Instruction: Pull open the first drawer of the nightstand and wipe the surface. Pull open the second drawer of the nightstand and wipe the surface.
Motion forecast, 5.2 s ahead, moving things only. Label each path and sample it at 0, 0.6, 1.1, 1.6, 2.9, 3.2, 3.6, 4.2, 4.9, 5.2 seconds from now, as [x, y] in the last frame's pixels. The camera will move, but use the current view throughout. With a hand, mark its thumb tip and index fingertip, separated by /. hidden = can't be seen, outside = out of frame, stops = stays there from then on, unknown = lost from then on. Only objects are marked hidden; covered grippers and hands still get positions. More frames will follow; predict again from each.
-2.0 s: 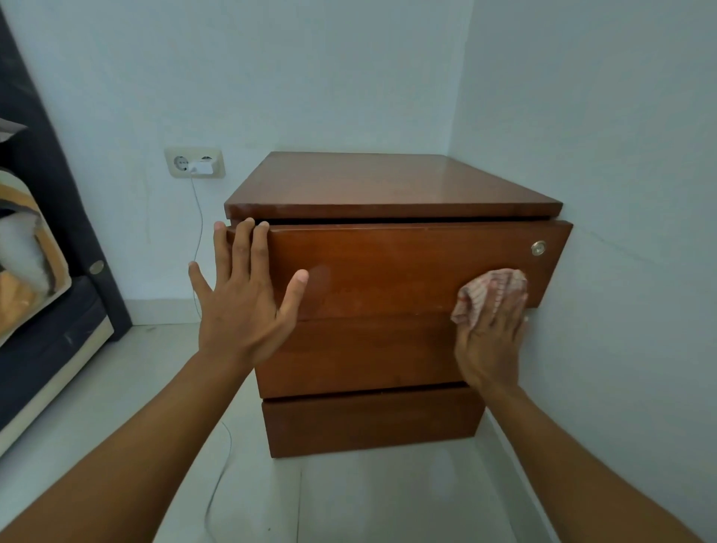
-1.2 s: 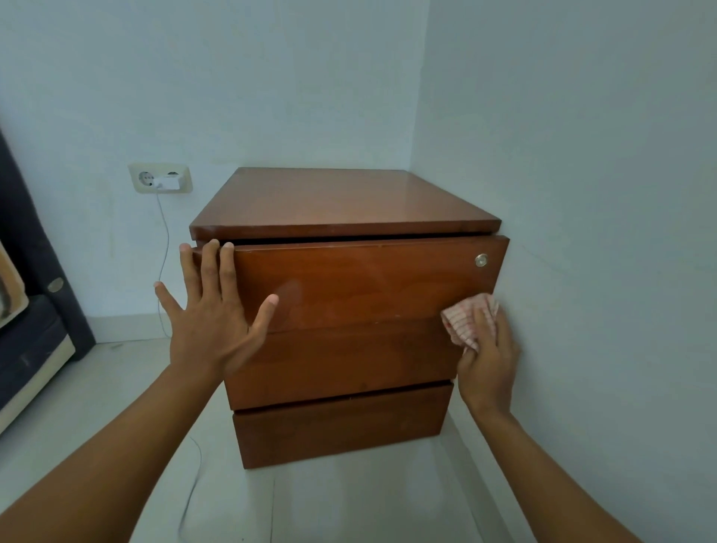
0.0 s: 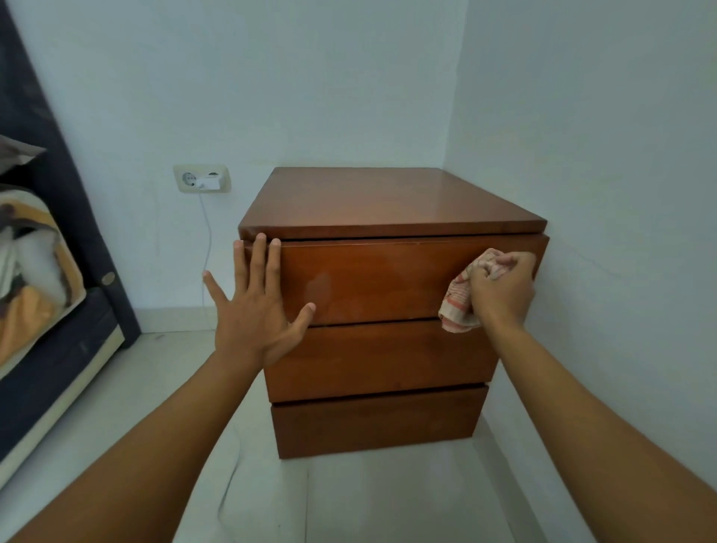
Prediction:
red and white checked rag: [467, 291] [435, 385] [430, 410] [434, 404] [287, 327] [290, 330] [350, 328] [502, 318] [450, 321] [318, 346]
plain wooden drawer: [383, 358] [383, 358] [385, 355] [387, 354] [390, 370] [387, 372] [392, 370] [395, 368] [386, 368] [388, 368]
left hand: [313, 298]/[271, 240] [304, 332]/[280, 283] [302, 350]/[279, 318] [316, 344]/[289, 312] [278, 368]/[271, 328] [278, 356]/[271, 326] [296, 358]/[268, 326] [299, 361]/[264, 327] [300, 360]/[267, 328] [291, 363]/[267, 329]
right hand: [476, 273]/[487, 263] [407, 339]/[413, 313] [397, 372]/[400, 312] [398, 361]/[395, 309] [271, 358]/[272, 328] [276, 364]/[280, 327] [349, 355]/[347, 325] [510, 344]/[507, 317] [468, 326]/[461, 293] [325, 366]/[324, 330]

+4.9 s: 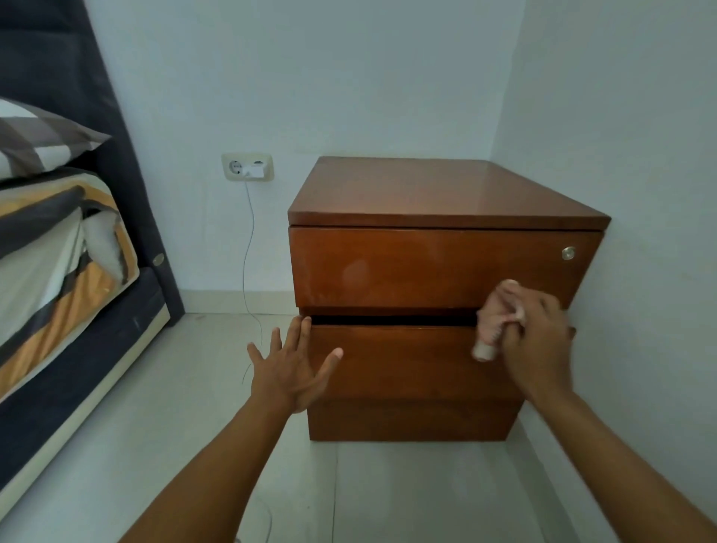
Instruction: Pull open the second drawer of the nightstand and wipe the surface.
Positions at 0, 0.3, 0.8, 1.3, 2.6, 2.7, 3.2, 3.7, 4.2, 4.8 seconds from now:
red and white checked rag: [495, 319] [356, 336] [446, 330] [540, 332] [523, 357] [519, 356] [371, 361] [470, 373] [525, 383] [532, 429]
left hand: [340, 348]/[306, 314] [330, 350]/[306, 316] [324, 356]/[306, 316] [337, 353]/[306, 315] [335, 356]/[303, 318] [336, 356]/[303, 318] [335, 358]/[306, 320] [337, 354]/[306, 318] [339, 356]/[306, 318] [368, 376]/[338, 342]
right hand: [516, 325]/[510, 291] [363, 356]/[362, 320] [446, 338]/[445, 317] [545, 335]/[547, 317] [516, 367]/[542, 343] [509, 363]/[538, 341] [350, 372]/[366, 341] [465, 388]/[481, 360] [519, 400]/[522, 380] [443, 377]/[467, 337]

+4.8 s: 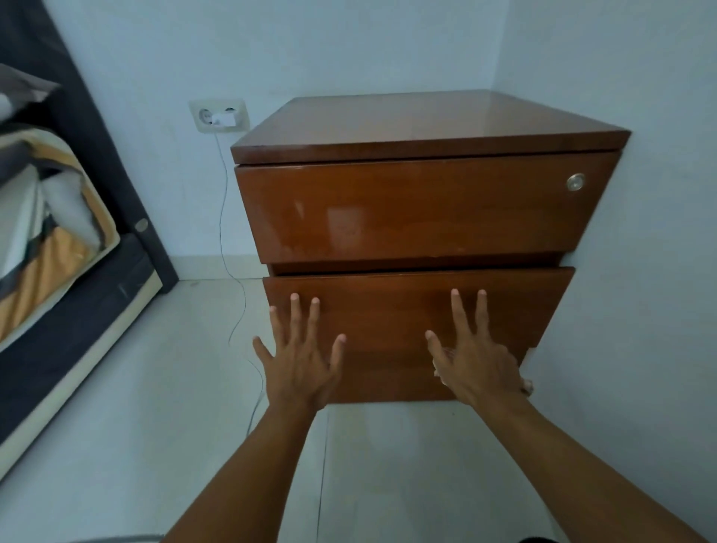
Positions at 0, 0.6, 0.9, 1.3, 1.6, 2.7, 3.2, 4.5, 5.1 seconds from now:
red and white checked rag: [524, 387] [501, 418] [485, 413] [477, 408] [481, 401] [327, 368] [372, 379] [323, 365] [462, 368]
plain wooden drawer: [417, 315] [402, 306] stops
plain wooden drawer: [403, 380] [403, 380] [397, 373] [398, 371] [397, 378] [397, 394] [408, 391] [401, 395] [398, 393]
left hand: [342, 334]/[312, 299] [329, 379]/[308, 348] [326, 379]/[307, 346] [334, 371]/[310, 343] [329, 366]/[309, 344] [289, 391]/[292, 360] [322, 390]/[304, 359] [311, 405]/[300, 367] [319, 397]/[304, 361]
right hand: [427, 333]/[456, 289] [413, 378]/[428, 340] [401, 377]/[420, 347] [397, 375]/[419, 343] [394, 370]/[419, 343] [304, 388]/[302, 362] [378, 395]/[375, 369] [338, 386]/[330, 356] [465, 376]/[471, 356]

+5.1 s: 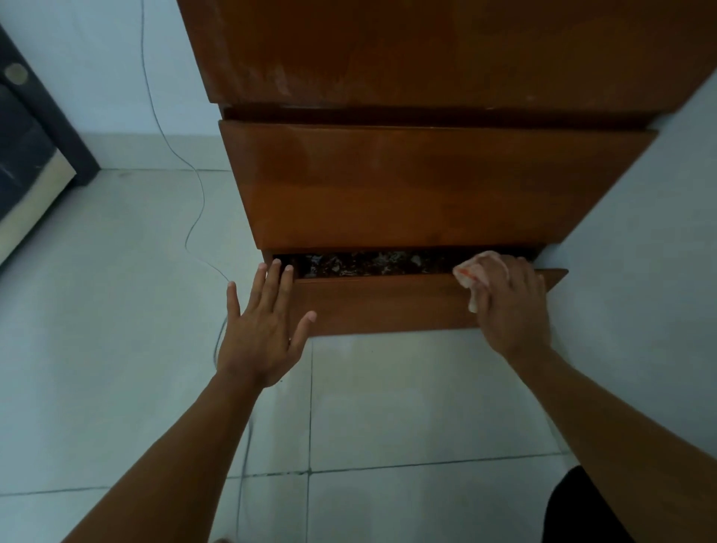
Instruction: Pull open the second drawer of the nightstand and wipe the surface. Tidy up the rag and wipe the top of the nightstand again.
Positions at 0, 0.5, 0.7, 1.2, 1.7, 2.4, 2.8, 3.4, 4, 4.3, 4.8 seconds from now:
red and white checked rag: [478, 274] [361, 290] [379, 291] [510, 288] [375, 312] [528, 288] [350, 314] [455, 294] [476, 337] [457, 392] [460, 370]
plain wooden drawer: [409, 303] [409, 302] [412, 302] [404, 302] [408, 301] [410, 302] [411, 303] [413, 301] [414, 301] [412, 301] [400, 285]
left hand: [309, 310]/[285, 267] [309, 312]/[287, 269] [312, 315]/[286, 273] [315, 316]/[284, 271] [318, 314]/[286, 269] [318, 311]/[284, 270] [317, 313]/[286, 271] [321, 310]/[288, 269] [329, 317]/[302, 298] [340, 324]/[304, 289] [332, 299]/[299, 263]
right hand: [484, 283]/[490, 261] [348, 304]/[362, 271] [359, 301]/[383, 270] [503, 292]/[536, 279] [347, 315]/[378, 293] [505, 298]/[538, 281] [331, 344]/[336, 312] [454, 309]/[478, 280] [461, 295]/[468, 288] [422, 319]/[465, 280] [423, 308]/[453, 263]

